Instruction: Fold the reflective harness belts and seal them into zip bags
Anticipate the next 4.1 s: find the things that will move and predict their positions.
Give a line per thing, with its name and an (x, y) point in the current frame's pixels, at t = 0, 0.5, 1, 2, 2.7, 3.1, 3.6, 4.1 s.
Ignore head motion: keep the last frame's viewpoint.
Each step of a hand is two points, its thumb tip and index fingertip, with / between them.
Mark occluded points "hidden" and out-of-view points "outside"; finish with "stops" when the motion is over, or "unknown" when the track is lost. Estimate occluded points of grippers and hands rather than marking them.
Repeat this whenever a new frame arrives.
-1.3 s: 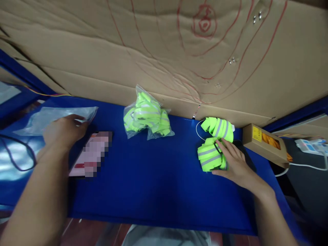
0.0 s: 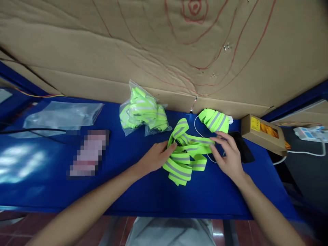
neon reflective harness belt with black buckle: (186, 153) (189, 148) (172, 152) (188, 208) (191, 196) (188, 195) (190, 193) (190, 193)
left hand: (178, 144)/(175, 151) (185, 175)/(189, 154) (145, 165)/(145, 163) (154, 155)/(153, 142) (190, 158)/(189, 151) (187, 152)/(188, 146) (192, 178)/(195, 147) (190, 167)/(192, 156)
right hand: (213, 147)/(211, 140) (237, 139)/(239, 130) (190, 172)/(182, 156) (239, 191)/(216, 172) (202, 157)/(198, 155) (195, 167)/(196, 146) (197, 170)/(195, 150) (201, 166)/(197, 149)

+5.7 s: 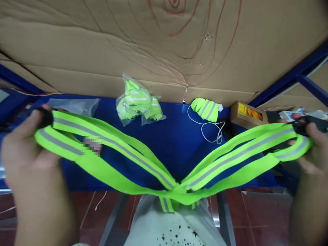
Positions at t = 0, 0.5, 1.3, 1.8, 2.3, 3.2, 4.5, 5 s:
neon reflective harness belt with black buckle: (177, 184) (178, 165) (179, 146) (177, 147) (177, 148) (178, 148) (183, 158) (175, 158)

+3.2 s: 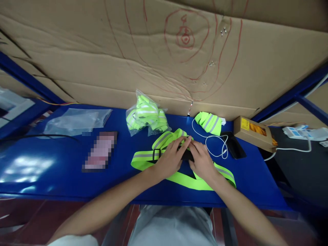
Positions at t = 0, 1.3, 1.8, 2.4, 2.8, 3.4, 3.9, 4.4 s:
neon reflective harness belt with black buckle: (183, 161) (188, 171) (180, 170) (178, 170) (174, 167) (180, 161) (177, 158) (176, 155)
left hand: (180, 155)/(191, 137) (192, 160)/(190, 150) (187, 155)/(183, 144) (181, 157)/(189, 148) (175, 146)/(184, 148) (179, 153)/(184, 148) (183, 156)/(186, 154) (174, 141)/(184, 140)
right hand: (193, 158)/(185, 143) (189, 150)/(186, 150) (182, 156)/(178, 140) (187, 141)/(178, 135) (194, 147)/(176, 142) (182, 138)/(172, 131) (184, 142)/(172, 137) (181, 147)/(171, 143)

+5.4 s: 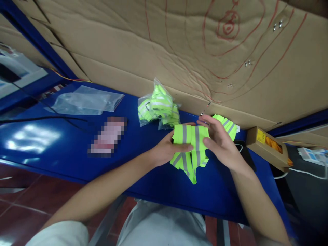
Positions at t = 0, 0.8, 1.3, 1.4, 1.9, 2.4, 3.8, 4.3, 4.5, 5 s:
neon reflective harness belt with black buckle: (190, 149) (188, 156) (190, 158) (189, 159) (192, 158) (192, 153) (193, 152) (194, 154) (193, 148) (185, 136)
left hand: (196, 148)/(194, 132) (199, 157)/(197, 148) (199, 162)/(199, 150) (196, 162)/(197, 148) (190, 162)/(197, 142) (196, 161)/(192, 131) (203, 169)/(202, 150) (202, 166)/(204, 156) (196, 161)/(200, 147) (188, 133)/(193, 129)
right hand: (198, 143)/(197, 124) (193, 148)/(197, 136) (195, 152)/(190, 143) (197, 152)/(191, 147) (203, 155)/(197, 132) (192, 153)/(188, 140) (193, 151)/(191, 138) (194, 151)/(192, 139) (197, 146)/(193, 134) (195, 149)/(192, 131)

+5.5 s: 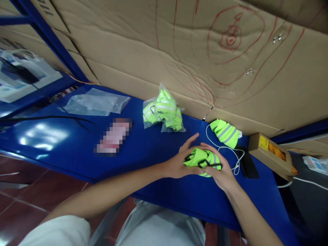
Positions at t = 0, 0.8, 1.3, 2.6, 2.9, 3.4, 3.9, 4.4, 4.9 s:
neon reflective harness belt with black buckle: (203, 161) (206, 155) (219, 155) (214, 161) (209, 170) (211, 172) (205, 176) (207, 177) (212, 176)
clear plastic zip bag: (100, 103) (100, 100) (181, 159) (182, 152) (178, 154) (179, 160) (180, 173) (176, 177) (185, 181)
left hand: (205, 176)/(207, 151) (130, 102)/(123, 107) (206, 176)/(196, 175) (199, 176)/(207, 144) (198, 180)/(208, 150) (204, 189)/(217, 153) (197, 182)/(202, 162) (203, 186)/(198, 172) (214, 187)/(203, 172)
right hand: (204, 167)/(203, 146) (209, 149)/(207, 144) (224, 149)/(224, 142) (216, 156)/(216, 150) (207, 165)/(206, 160) (205, 170)/(206, 157) (203, 180)/(203, 174) (205, 176)/(205, 174) (212, 169)/(213, 169)

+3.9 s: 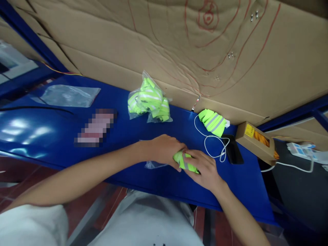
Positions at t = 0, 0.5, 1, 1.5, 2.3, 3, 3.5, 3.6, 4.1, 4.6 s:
neon reflective harness belt with black buckle: (187, 162) (188, 162) (193, 161) (182, 169) (164, 176) (181, 167) stops
clear plastic zip bag: (160, 159) (157, 163) (165, 167) (164, 177) (159, 173) (179, 162) stops
left hand: (180, 168)/(186, 150) (186, 172)/(182, 159) (196, 172)/(187, 159) (196, 177)/(187, 170) unknown
right hand: (185, 165)/(184, 159) (186, 162)/(187, 159) (193, 155)/(195, 155) (190, 155)/(187, 154) (189, 170)/(182, 150) (192, 151)/(194, 149) (196, 149)/(198, 152) (196, 148)/(201, 156) (197, 149)/(198, 150) (196, 149)/(198, 152)

